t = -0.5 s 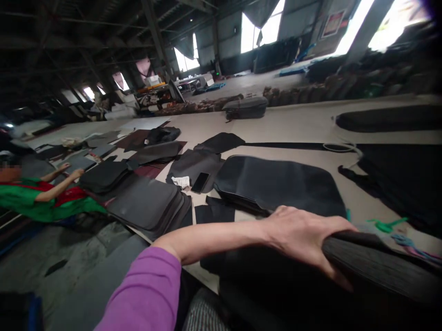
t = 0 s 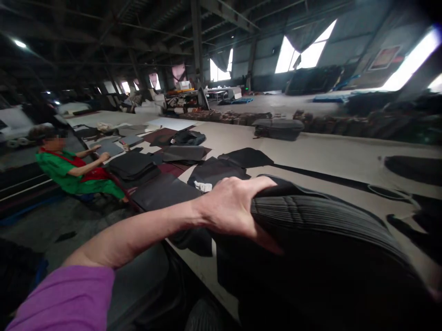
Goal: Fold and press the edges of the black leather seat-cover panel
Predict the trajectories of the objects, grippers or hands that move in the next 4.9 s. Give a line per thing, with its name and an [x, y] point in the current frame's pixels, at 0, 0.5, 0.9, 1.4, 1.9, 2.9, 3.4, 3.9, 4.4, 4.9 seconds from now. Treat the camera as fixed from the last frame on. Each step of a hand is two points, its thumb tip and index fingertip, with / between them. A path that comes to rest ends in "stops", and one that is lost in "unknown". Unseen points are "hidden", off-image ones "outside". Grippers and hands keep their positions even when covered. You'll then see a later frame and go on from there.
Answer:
stack of dark leather panels: [325, 257] [161, 164] [170, 199] [172, 195] [170, 199] [167, 198] [170, 196] [176, 190] [178, 185] [178, 186]
left hand: [284, 259]/[284, 203] [152, 142]/[159, 135] [163, 175]/[161, 170] [156, 169]/[155, 176] [154, 171]/[152, 179] [149, 186]/[148, 181] [153, 185]/[150, 180] [156, 185]/[156, 179] stops

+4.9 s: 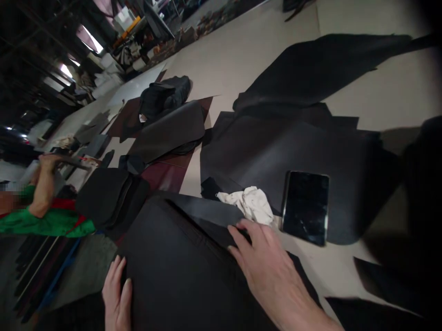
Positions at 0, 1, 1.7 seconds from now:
stack of dark leather panels: [180, 271] [171, 284] [181, 290]

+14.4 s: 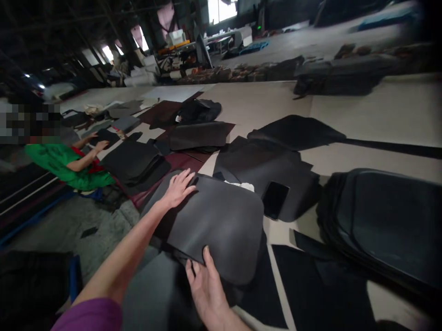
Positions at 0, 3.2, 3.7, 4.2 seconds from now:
stack of dark leather panels: [211, 223] [194, 230] stops

